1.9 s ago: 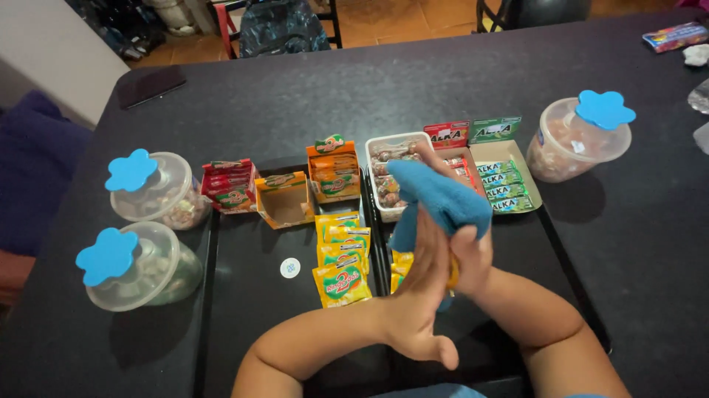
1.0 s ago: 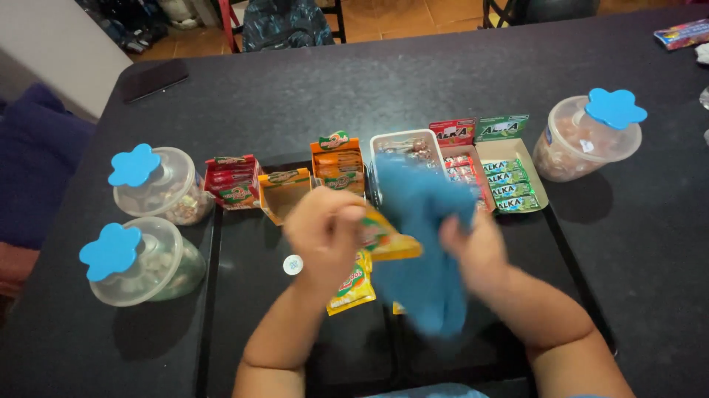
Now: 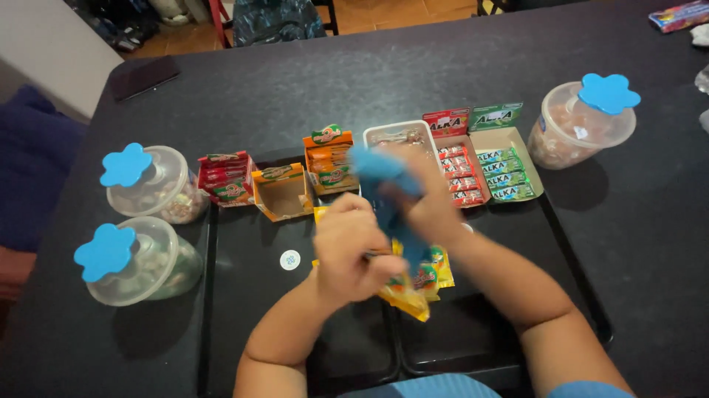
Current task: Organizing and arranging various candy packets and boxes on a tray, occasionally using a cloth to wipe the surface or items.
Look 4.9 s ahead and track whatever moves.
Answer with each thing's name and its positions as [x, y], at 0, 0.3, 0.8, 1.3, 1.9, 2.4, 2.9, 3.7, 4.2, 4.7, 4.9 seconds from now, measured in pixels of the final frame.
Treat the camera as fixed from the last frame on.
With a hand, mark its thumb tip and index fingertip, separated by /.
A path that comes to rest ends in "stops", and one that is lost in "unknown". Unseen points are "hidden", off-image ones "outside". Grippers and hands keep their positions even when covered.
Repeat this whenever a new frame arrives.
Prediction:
blue cloth: [388, 193] [533, 124] [568, 121] [557, 121] [411, 222] [477, 207] [360, 240] [422, 269] [379, 286] [523, 141] [545, 139]
yellow Rinde 2 packet: [404, 294] [425, 314] [420, 304] stops
yellow Rinde 2 packet: [344, 283] [344, 283] [344, 283] [355, 280] [383, 169] [462, 255] [316, 171] hidden hidden [394, 275] [428, 318]
left hand: [408, 273]/[386, 260] [454, 282]/[437, 275] [352, 279]/[361, 249] [347, 296]/[347, 242] [370, 196]/[405, 185] [468, 380]/[470, 233] [317, 215]/[328, 163] [412, 303]/[373, 194] [377, 298]/[396, 236] [419, 260]/[426, 253] [449, 308]/[445, 297]
right hand: [384, 186]/[384, 154] [551, 108]/[571, 84] [590, 112]/[597, 85] [577, 118]/[583, 87] [416, 250]/[421, 202] [514, 226]/[458, 148] [359, 280]/[343, 244] [397, 255]/[394, 236] [370, 247]/[360, 220] [545, 148]/[565, 114] [569, 147]/[592, 106]

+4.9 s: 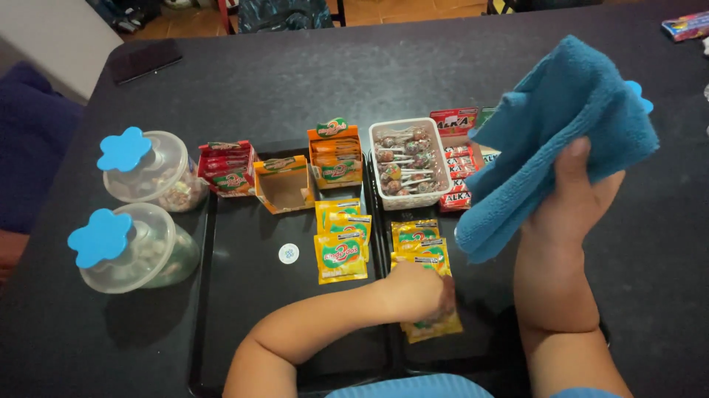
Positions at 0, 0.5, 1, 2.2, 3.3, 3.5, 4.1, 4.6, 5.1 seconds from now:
blue cloth: [554, 138] [587, 126] [563, 132] [371, 222] [422, 236] [396, 251] [444, 219] [493, 183] [489, 181]
yellow Rinde 2 packet: [432, 315] [424, 328] stops
yellow Rinde 2 packet: [340, 258] [340, 258] [341, 260] hidden [415, 253] [380, 250] [370, 214] [412, 280] [412, 280]
left hand: [445, 305]/[441, 295] [343, 245]/[351, 237] [340, 255]/[335, 245] [376, 259]/[368, 184] [414, 265]/[361, 195] [378, 293]/[344, 202] [383, 200]/[372, 189] [399, 245]/[392, 224] [350, 264]/[339, 217]
right hand: [579, 147]/[604, 106] [609, 144]/[653, 104] [586, 144]/[623, 99] [374, 275]/[368, 205] [404, 241]/[393, 225] [389, 246]/[376, 229] [445, 220]/[434, 193] [515, 173]/[511, 159] [500, 172]/[494, 136]

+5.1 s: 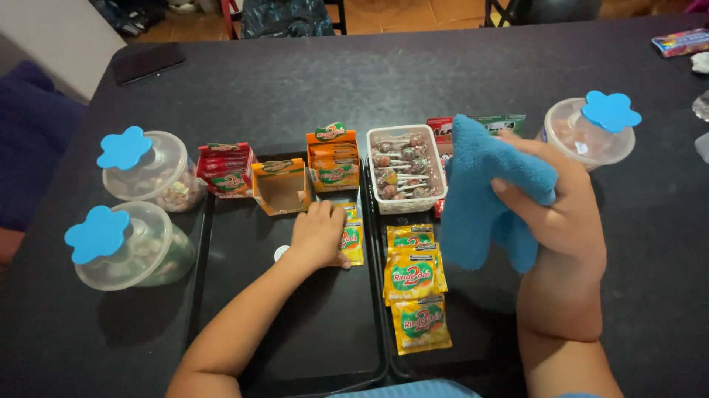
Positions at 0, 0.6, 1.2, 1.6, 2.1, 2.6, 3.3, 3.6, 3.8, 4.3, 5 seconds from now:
blue cloth: [487, 188] [482, 163] [391, 221] [440, 195] [399, 204] [471, 180] [381, 218] [383, 327] [403, 319] [516, 287] [545, 259]
yellow Rinde 2 packet: [346, 242] [380, 214] [396, 164] [460, 238] hidden [388, 237] hidden [349, 277] [349, 228] [382, 277] [390, 252]
left hand: [348, 268]/[338, 222] [383, 216]/[378, 201] [330, 247]/[378, 140] [441, 355]/[466, 212] [413, 302]/[434, 177] [384, 228]/[404, 213] [441, 361]/[463, 271] [353, 281]/[385, 232] [329, 187]/[335, 204] [433, 222]/[411, 219] [382, 267]/[379, 256]
right hand: [498, 180]/[492, 145] [494, 149]/[506, 109] [379, 281]/[384, 220] [497, 259]/[494, 168] [407, 279]/[436, 233] [515, 168]/[514, 111] [415, 240]/[375, 189] [367, 259]/[340, 253] [366, 323]/[336, 281] [521, 303]/[468, 254] [571, 267]/[527, 202]

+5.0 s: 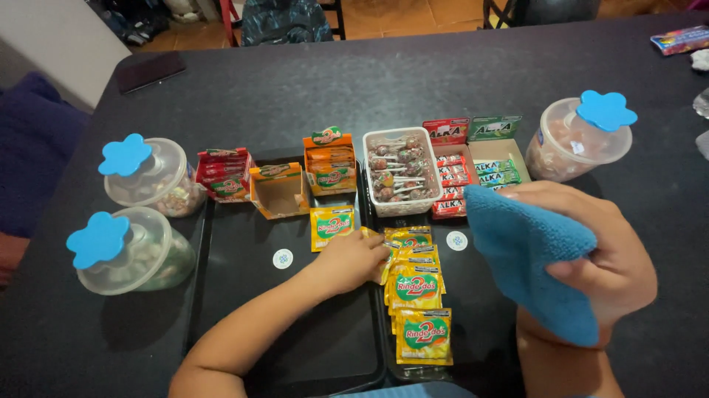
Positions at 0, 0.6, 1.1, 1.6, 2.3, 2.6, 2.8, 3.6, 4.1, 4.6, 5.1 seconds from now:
blue cloth: [530, 256] [527, 227] [516, 228] [519, 224] [481, 189] [403, 190] [436, 168] [372, 249] [377, 257] [350, 245] [347, 295]
yellow Rinde 2 packet: [415, 287] [415, 287] [446, 308] stops
yellow Rinde 2 packet: [379, 252] [377, 244] [393, 258] stops
yellow Rinde 2 packet: [331, 227] [331, 227] [331, 227] [339, 227] [372, 184] [370, 184] [369, 185] [362, 188] [351, 211] [396, 281] [288, 280]
left hand: [379, 268]/[376, 258] [396, 270]/[407, 257] [446, 293]/[445, 247] [334, 248]/[330, 206] [363, 187]/[361, 176] [404, 250]/[417, 200] [433, 323]/[453, 213] [335, 179]/[345, 163] [362, 268]/[340, 192] [426, 375]/[427, 289] [268, 333]/[280, 263]
right hand: [554, 263]/[512, 200] [547, 210]/[506, 172] [534, 211]/[496, 169] [536, 207]/[499, 160] [473, 216]/[487, 149] [383, 253]/[390, 183] [459, 221]/[435, 146] [383, 263]/[353, 229] [379, 312]/[383, 237] [400, 264]/[365, 206] [357, 326]/[330, 284]

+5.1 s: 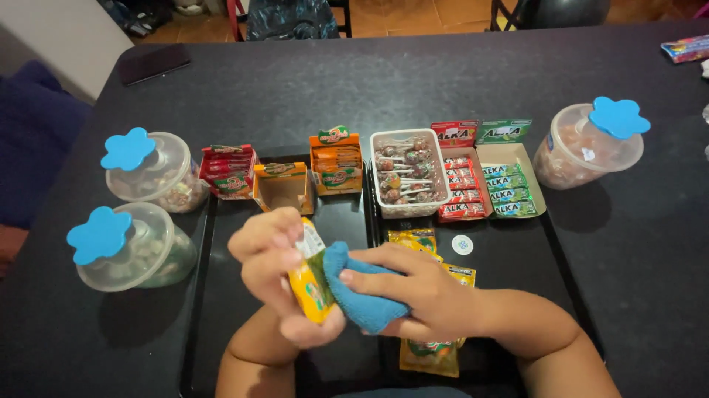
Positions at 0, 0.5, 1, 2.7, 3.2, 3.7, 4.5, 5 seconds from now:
blue cloth: [363, 293] [462, 263] [637, 293] [636, 278] stops
open yellow-orange cardboard display box: [284, 187] [284, 187] [284, 187] [288, 183] [287, 186] [314, 214] [330, 246] [337, 234]
yellow Rinde 2 packet: [311, 276] [343, 232] [437, 272] [420, 276] [420, 276] [420, 276] [410, 270] [427, 222]
left hand: [290, 331]/[301, 259] [366, 242]/[351, 180] [426, 263]/[457, 240] [277, 208]/[270, 186] [278, 201]/[269, 199] [301, 234]/[290, 230] [322, 274]/[293, 209] [327, 263]/[319, 211]
right hand: [372, 325]/[346, 281] [483, 293]/[456, 239] [615, 276]/[633, 235] unknown

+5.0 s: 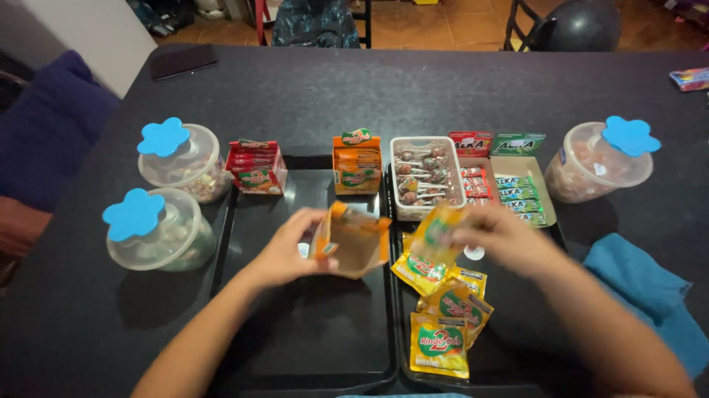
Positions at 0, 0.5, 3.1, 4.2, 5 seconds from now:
open yellow-orange cardboard display box: [352, 240] [401, 153] [358, 239] [315, 289] [406, 177]
yellow Rinde 2 packet: [439, 345] [439, 345] [439, 345] [428, 307] [502, 135]
yellow Rinde 2 packet: [439, 234] [499, 124] [352, 235] [315, 283] [407, 179]
left hand: [339, 269]/[334, 216] [384, 176]/[354, 124] [324, 223]/[351, 213] [268, 275]/[306, 260] [376, 179]/[360, 151]
right hand: [451, 236]/[448, 237] [502, 143]/[551, 86] unknown

